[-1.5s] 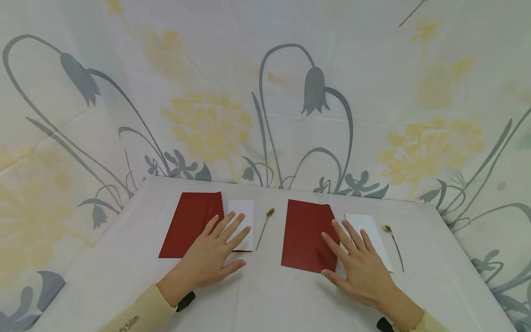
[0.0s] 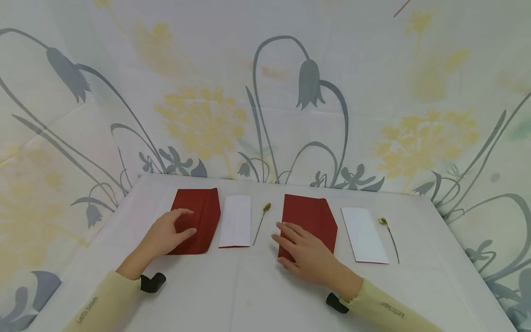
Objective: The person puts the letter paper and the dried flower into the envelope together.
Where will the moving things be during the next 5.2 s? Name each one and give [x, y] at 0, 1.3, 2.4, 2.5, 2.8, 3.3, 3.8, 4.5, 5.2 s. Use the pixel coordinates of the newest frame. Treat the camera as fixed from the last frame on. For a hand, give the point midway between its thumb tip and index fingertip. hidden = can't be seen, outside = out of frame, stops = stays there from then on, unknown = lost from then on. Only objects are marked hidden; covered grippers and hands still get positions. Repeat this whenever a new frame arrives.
left hand: [196, 221] [201, 226] [198, 224] [198, 223] [198, 227] [199, 237] stops
right hand: [278, 247] [215, 247] [212, 248] [212, 248] [212, 247] [213, 247] [215, 239] [246, 211] [249, 215]

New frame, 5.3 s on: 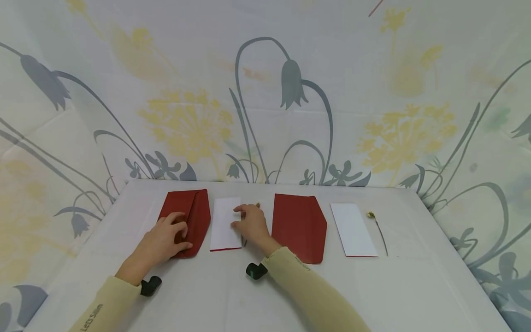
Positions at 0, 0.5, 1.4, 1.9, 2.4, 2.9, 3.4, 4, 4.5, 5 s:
folded white letter paper: [227, 223] [226, 224] [232, 221] [234, 220] [237, 219] [228, 209] [214, 211] [206, 219] [202, 224] [200, 225]
right hand: [236, 217] [234, 218] [242, 213] [246, 213] [248, 212] [240, 205] [227, 208] [220, 217] [215, 221] [212, 222]

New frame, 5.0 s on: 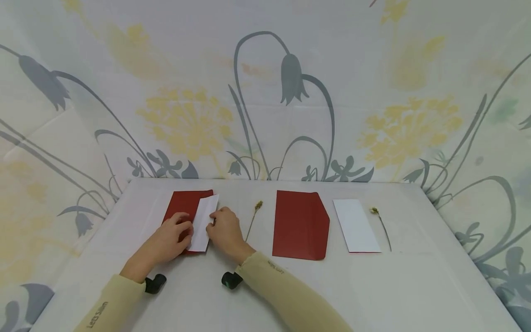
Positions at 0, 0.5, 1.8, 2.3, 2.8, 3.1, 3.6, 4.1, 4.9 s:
right hand: [214, 220] [213, 220] [205, 218] [209, 216] [207, 217] [207, 215] stops

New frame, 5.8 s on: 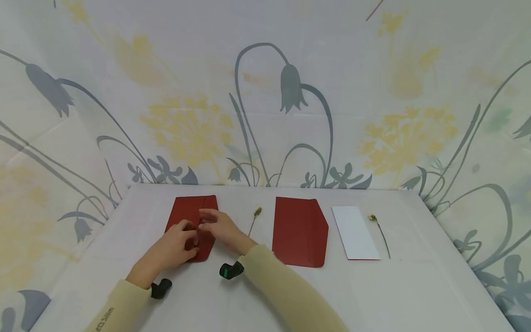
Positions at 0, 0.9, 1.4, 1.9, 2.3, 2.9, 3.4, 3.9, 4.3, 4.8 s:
dried flower with thin stem: [252, 225] [252, 225] [252, 225] [253, 224] [246, 223] [246, 224] [243, 225] [240, 226] [239, 224] [245, 221]
right hand: [203, 217] [230, 215] [255, 216] [258, 222] [252, 222] [248, 224] [244, 224] [241, 222] [245, 221] [249, 219]

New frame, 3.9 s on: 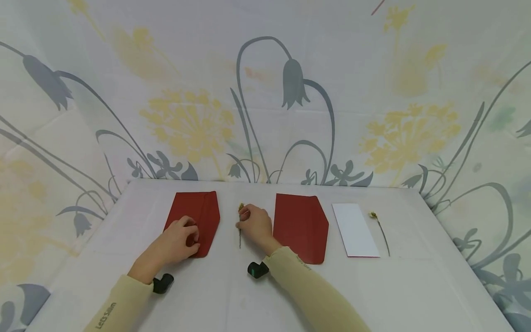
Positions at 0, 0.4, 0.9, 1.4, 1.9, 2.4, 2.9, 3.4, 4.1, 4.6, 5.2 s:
dried flower with thin stem: [241, 222] [239, 221] [245, 218] [242, 219] [243, 216] [240, 215] [231, 212] [218, 212] [204, 214] stops
right hand: [241, 218] [245, 217] [249, 215] [248, 220] [247, 219] [243, 218] [232, 214] [219, 214] [207, 217] stops

